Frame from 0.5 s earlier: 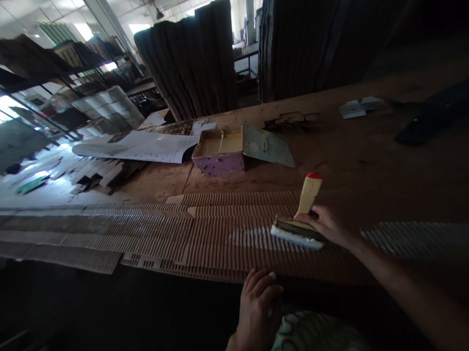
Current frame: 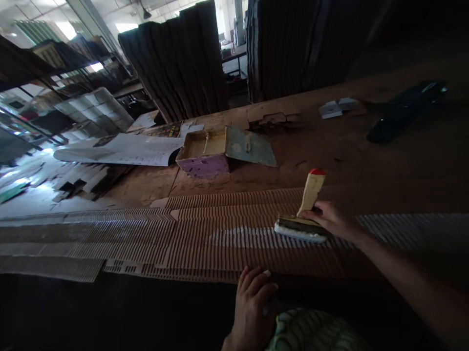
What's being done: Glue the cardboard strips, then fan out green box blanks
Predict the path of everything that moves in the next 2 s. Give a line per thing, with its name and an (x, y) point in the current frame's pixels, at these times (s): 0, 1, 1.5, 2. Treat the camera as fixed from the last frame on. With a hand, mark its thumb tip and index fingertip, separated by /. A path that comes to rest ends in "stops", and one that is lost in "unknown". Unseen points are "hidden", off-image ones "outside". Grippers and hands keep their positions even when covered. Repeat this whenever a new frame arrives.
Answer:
glue brush with yellow red-tipped handle: (305, 214) (372, 207) (312, 255) (326, 239)
left hand: (269, 293)/(278, 287) (290, 294)/(299, 286) unknown
right hand: (294, 212)/(297, 218) (356, 212)/(347, 212) (302, 248)/(292, 245) (317, 231)/(309, 230)

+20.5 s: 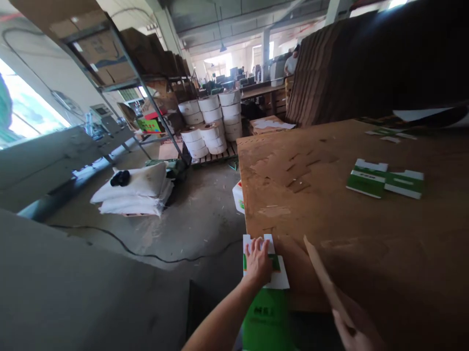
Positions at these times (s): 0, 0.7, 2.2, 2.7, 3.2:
green and white box blank: (321, 278) (298, 296) (291, 287) (279, 301) (278, 302)
left hand: (264, 262)/(267, 242) (269, 262)/(271, 245) (274, 250)/(274, 265) (275, 267)/(287, 256) (279, 261)/(289, 256)
right hand: (333, 313)/(321, 291) (320, 323)/(290, 290) unknown

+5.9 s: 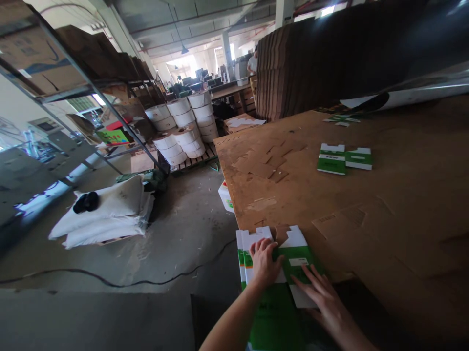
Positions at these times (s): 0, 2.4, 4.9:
green and white box blank: (293, 281) (279, 278) hidden
left hand: (281, 257)/(278, 244) (269, 257)/(279, 239) (275, 248)/(286, 244)

